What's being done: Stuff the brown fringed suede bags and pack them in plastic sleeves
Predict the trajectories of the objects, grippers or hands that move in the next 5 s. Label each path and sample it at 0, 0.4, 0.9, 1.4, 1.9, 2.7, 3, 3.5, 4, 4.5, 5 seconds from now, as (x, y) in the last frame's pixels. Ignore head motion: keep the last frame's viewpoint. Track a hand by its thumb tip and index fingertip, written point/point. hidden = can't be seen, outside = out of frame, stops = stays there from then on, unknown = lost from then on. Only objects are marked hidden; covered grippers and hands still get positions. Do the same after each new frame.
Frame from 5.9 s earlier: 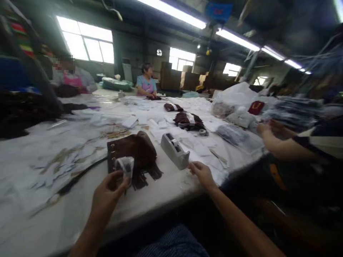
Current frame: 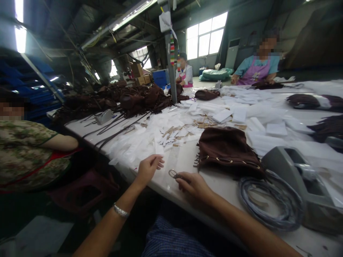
narrow translucent plastic sleeve: hidden hidden (130, 137) (122, 131) (150, 160) (153, 177) (152, 178) (158, 181) (159, 183) (157, 179) (156, 181)
left hand: (163, 158)/(164, 158) (127, 138)/(126, 137) (129, 138)/(127, 137) (120, 127)/(122, 127) (155, 164)/(155, 162) (160, 180)/(159, 179) (158, 178)/(155, 178) (162, 178)/(161, 178) (165, 183)/(162, 176) (161, 179)/(159, 176) (161, 179)/(159, 180)

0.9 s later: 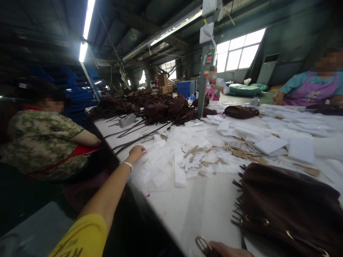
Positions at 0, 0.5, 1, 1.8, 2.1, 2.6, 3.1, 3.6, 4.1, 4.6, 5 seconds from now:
narrow translucent plastic sleeve: (147, 148) (141, 143) (171, 197) (173, 231) (171, 232) (181, 243) (182, 251) (178, 239) (178, 243) stops
left hand: (146, 149)/(145, 148) (140, 138)/(142, 138) (177, 206)/(177, 203) (184, 244)/(181, 236) (180, 237)/(175, 234) (188, 241)/(184, 237) outside/(186, 234) (186, 242)/(181, 233) (186, 243)/(182, 241) (185, 244)/(182, 245) (184, 242)/(182, 241)

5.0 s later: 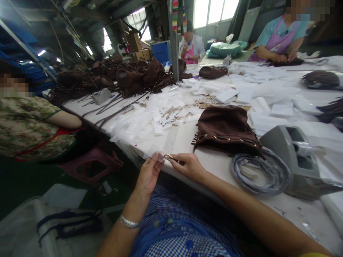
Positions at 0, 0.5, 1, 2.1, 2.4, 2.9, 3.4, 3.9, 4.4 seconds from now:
narrow translucent plastic sleeve: (155, 155) (156, 153) (155, 152) (153, 155) (155, 155) (147, 168) (145, 164) (149, 164) (151, 164)
left hand: (158, 154)/(157, 154) (160, 154)/(159, 152) (158, 153)/(157, 151) (162, 153)/(160, 152) (161, 153)/(160, 150) (160, 168)/(155, 167) (151, 162)/(150, 161) (153, 162)/(153, 161) (154, 162)/(155, 161)
right hand: (172, 162)/(166, 156) (171, 162)/(166, 158) (172, 160)/(168, 155) (171, 161)/(166, 157) (171, 161)/(167, 157) (171, 165)/(164, 160) (168, 166)/(162, 163) (165, 167)/(160, 167) (166, 166)/(163, 167)

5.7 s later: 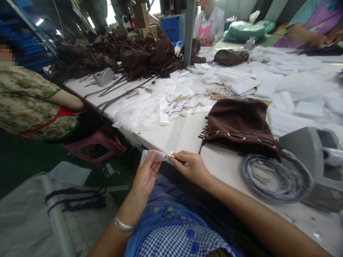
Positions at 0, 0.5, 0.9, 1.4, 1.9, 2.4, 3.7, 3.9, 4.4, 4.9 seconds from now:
narrow translucent plastic sleeve: (153, 156) (154, 157) (150, 160) (149, 166) (149, 166) (151, 157) (152, 151) (152, 142) (163, 133) (171, 147)
left hand: (154, 153)/(154, 151) (162, 155)/(159, 150) (164, 158)/(161, 154) (163, 160)/(159, 162) (164, 161)/(162, 161) (164, 156)/(163, 153) (166, 154)/(167, 147) (164, 143)/(164, 138) (174, 146)/(176, 151) (169, 148)/(170, 150)
right hand: (172, 160)/(167, 159) (173, 161)/(167, 156) (174, 163)/(168, 156) (174, 163)/(168, 155) (174, 164)/(168, 157) (172, 163)/(171, 151) (170, 153)/(165, 139) (173, 150)/(170, 135) (178, 142)/(171, 136) (192, 146)/(186, 143)

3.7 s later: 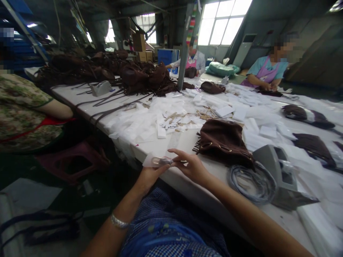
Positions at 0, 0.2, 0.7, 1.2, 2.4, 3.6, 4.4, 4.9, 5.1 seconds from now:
narrow translucent plastic sleeve: (156, 161) (155, 153) (164, 146) (171, 159) (175, 167) (179, 176) (183, 170) (186, 165) (187, 164)
left hand: (170, 164)/(169, 158) (167, 154)/(165, 150) (175, 157)/(175, 162) (170, 159)/(169, 162) (186, 143)/(184, 147) (183, 175)/(180, 172) (181, 178)/(182, 171) (187, 182)/(190, 179) (181, 177)/(189, 177)
right hand: (173, 163)/(169, 150) (174, 161)/(172, 147) (177, 154)/(171, 148) (188, 158)/(183, 155) (189, 153)/(188, 151) (180, 192)/(174, 183) (186, 168)/(188, 171) (188, 171)/(188, 170) (187, 170)/(187, 169)

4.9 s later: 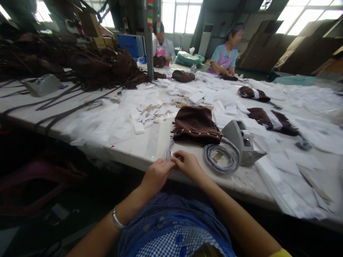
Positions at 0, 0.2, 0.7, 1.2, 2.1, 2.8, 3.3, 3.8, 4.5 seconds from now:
narrow translucent plastic sleeve: (169, 153) (169, 152) (169, 154) (169, 155) (170, 156) (172, 162) (173, 159) (174, 160) (170, 152)
left hand: (172, 169)/(174, 166) (166, 167)/(173, 164) (164, 162)/(168, 161) (164, 161)/(168, 160) (170, 164)/(172, 162) (172, 169)/(173, 162) (179, 166)/(179, 161) (173, 166)/(175, 167) (174, 167)/(177, 168)
right hand: (172, 159)/(172, 158) (171, 158)/(170, 157) (173, 157)/(166, 159) (175, 155)/(176, 150) (182, 161)/(175, 158) (184, 164)/(183, 161) (183, 163)/(181, 157) (183, 156)/(181, 156) (176, 157)/(176, 158)

